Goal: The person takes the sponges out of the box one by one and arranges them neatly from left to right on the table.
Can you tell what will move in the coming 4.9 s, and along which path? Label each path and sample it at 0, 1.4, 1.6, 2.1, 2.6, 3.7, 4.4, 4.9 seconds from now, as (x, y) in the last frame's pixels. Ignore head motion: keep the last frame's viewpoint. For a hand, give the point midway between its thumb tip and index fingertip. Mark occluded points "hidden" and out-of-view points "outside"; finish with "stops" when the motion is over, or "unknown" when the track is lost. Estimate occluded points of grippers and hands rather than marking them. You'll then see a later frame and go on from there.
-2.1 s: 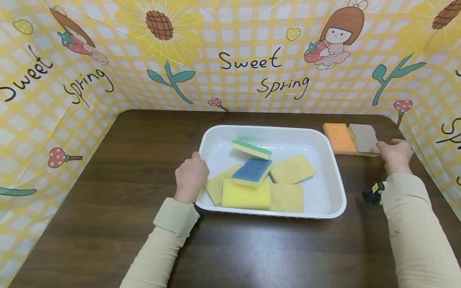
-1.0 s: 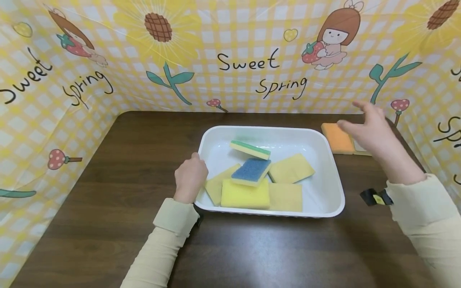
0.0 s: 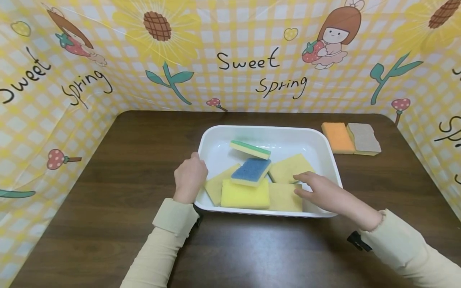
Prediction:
pale yellow sponge: (283, 197) (281, 197) (281, 197) (281, 196) (282, 192) (283, 178) (298, 161) (326, 150)
right hand: (284, 184) (284, 188) (284, 188) (285, 187) (287, 183) (298, 174) (315, 165) (344, 161)

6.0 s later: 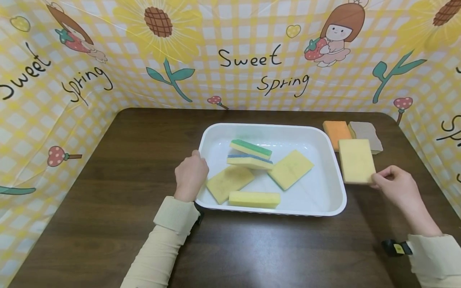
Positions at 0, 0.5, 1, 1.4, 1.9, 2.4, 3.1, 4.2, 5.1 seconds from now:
pale yellow sponge: (357, 162) (353, 169) (352, 171) (351, 170) (350, 169) stops
right hand: (366, 177) (359, 184) (357, 185) (357, 184) (356, 184) (357, 181) (343, 160) (263, 198) (257, 194)

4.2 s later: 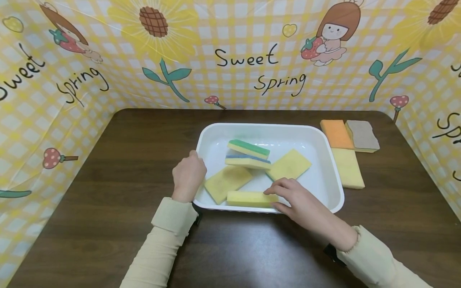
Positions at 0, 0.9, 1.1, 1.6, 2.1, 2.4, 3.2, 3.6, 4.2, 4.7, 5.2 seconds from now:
bright yellow sponge: (253, 199) (253, 197) (253, 196) (252, 196) (253, 195) (254, 190) (273, 169) (293, 160) (332, 152) (367, 154) (383, 160)
right hand: (261, 198) (255, 193) (254, 191) (254, 189) (255, 190) (258, 188) (284, 177) (304, 170) (341, 161) (376, 162) (390, 166)

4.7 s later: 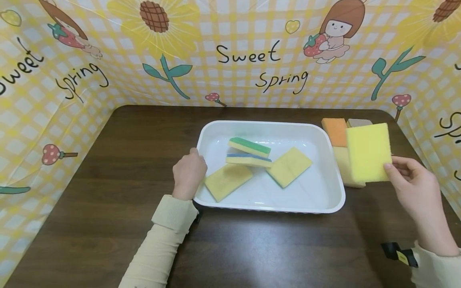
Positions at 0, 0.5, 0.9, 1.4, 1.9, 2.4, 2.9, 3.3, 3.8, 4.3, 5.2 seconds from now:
bright yellow sponge: (370, 153) (386, 159) (386, 167) (382, 169) (378, 169) (375, 168) stops
right hand: (378, 161) (391, 165) (394, 173) (391, 174) (385, 174) (382, 174) unknown

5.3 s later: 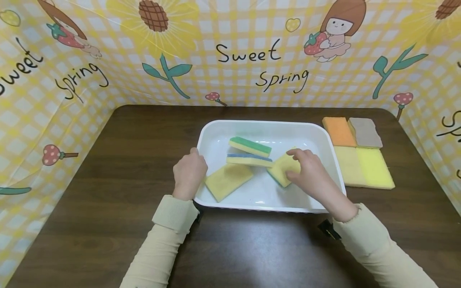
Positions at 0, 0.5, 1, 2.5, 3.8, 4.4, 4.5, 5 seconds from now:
blue and yellow sponge: (249, 159) (249, 159) (248, 160) (273, 145) (313, 145) (323, 146) (325, 146) (333, 148)
right hand: (279, 162) (259, 164) (250, 162) (273, 150) (314, 144) (324, 144) (326, 145) (335, 148)

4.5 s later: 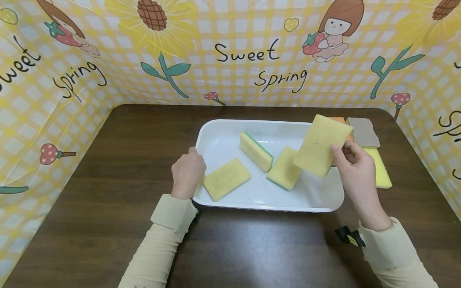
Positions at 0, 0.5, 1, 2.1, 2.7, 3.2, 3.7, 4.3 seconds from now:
blue and yellow sponge: (323, 146) (331, 148) (345, 153) (372, 162) (373, 173) (367, 187) (360, 196) (358, 205)
right hand: (324, 144) (333, 147) (346, 152) (374, 163) (373, 173) (372, 181) (365, 186) (359, 193)

